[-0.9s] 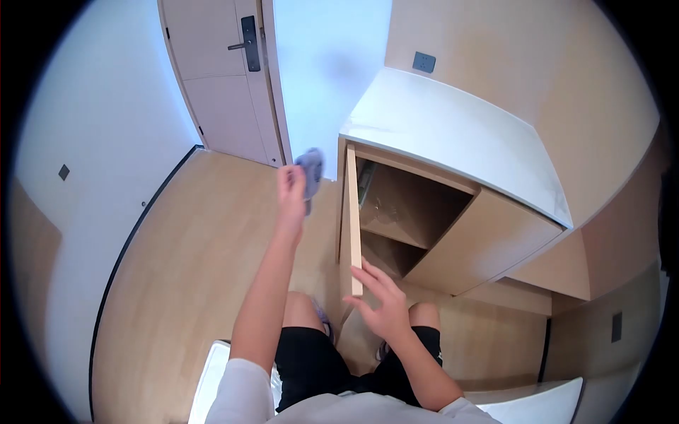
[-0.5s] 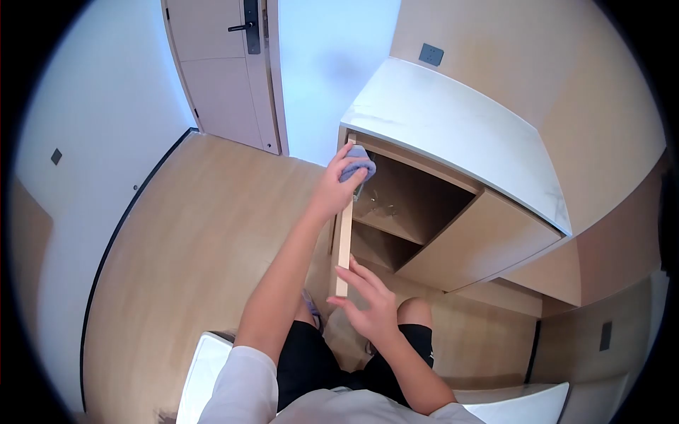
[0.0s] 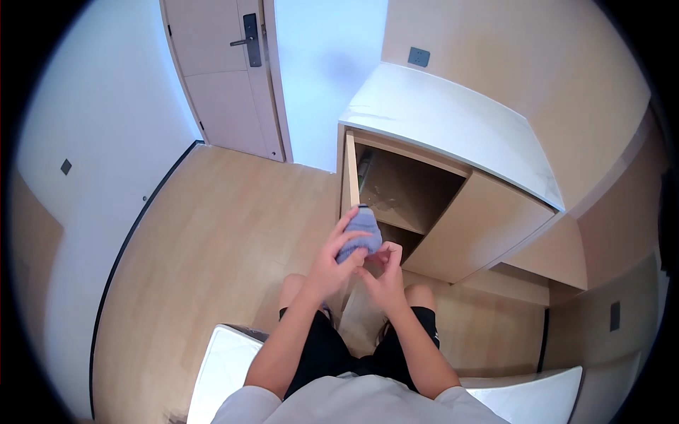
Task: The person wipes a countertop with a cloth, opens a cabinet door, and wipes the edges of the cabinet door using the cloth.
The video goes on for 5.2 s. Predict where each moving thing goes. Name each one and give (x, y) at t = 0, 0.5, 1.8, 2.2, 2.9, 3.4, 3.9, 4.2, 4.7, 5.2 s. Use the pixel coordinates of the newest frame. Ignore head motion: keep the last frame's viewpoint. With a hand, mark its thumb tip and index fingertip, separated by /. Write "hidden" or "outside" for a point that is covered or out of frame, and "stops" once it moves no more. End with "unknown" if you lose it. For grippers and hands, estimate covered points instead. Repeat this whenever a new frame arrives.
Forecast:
blue-purple cloth: (361, 232) (381, 284) (395, 273) (433, 245) (418, 256) (425, 254) (430, 250) (426, 252) (419, 259) (437, 241)
wooden cabinet door: (350, 201) (360, 206) (373, 201) (393, 185) (411, 184) (402, 196) (400, 191) (413, 180) (416, 170) (423, 187)
left hand: (363, 252)/(368, 238) (381, 306)/(395, 297) (377, 261)/(390, 244) (434, 225)/(436, 222) (448, 217)/(437, 222) (443, 225)/(433, 229) (455, 235)/(449, 220) (460, 228)/(455, 214) (462, 223)/(456, 210) (457, 214)/(450, 220)
right hand: (353, 268)/(375, 248) (373, 310)/(376, 272) (374, 286)/(409, 253) (417, 251)/(444, 225) (410, 259)/(429, 245) (412, 257)/(434, 240) (417, 250)/(435, 236) (416, 257)/(429, 241) (412, 266)/(419, 252) (429, 246)/(441, 229)

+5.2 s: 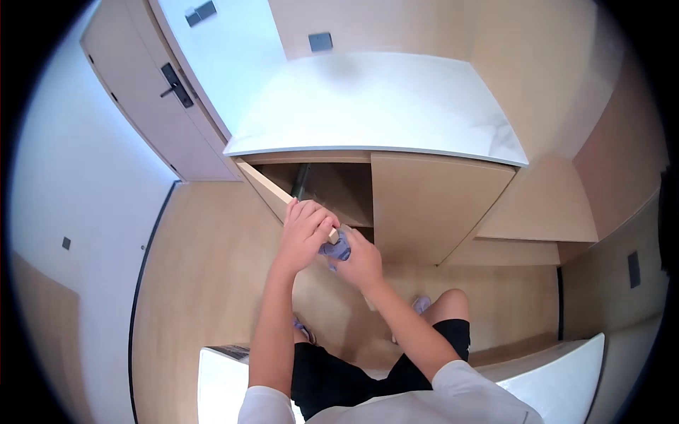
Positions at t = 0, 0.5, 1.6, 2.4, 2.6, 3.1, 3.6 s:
blue-purple cloth: (337, 248) (344, 252) (350, 220) (355, 245) (346, 262) (293, 236) (241, 180)
wooden cabinet door: (278, 204) (284, 219) (278, 229) (281, 228) (274, 232) (260, 226) (284, 232)
left hand: (330, 221)/(332, 226) (328, 225)/(336, 215) (332, 215)/(340, 205) (347, 229)/(339, 216) (337, 238)/(326, 230) (302, 268)/(283, 240) (326, 280)/(290, 250)
right hand: (328, 256)/(340, 233) (336, 264)/(350, 237) (335, 230)/(343, 211) (339, 247)/(346, 234) (335, 265)/(343, 239) (292, 258)/(279, 220) (239, 189)/(239, 168)

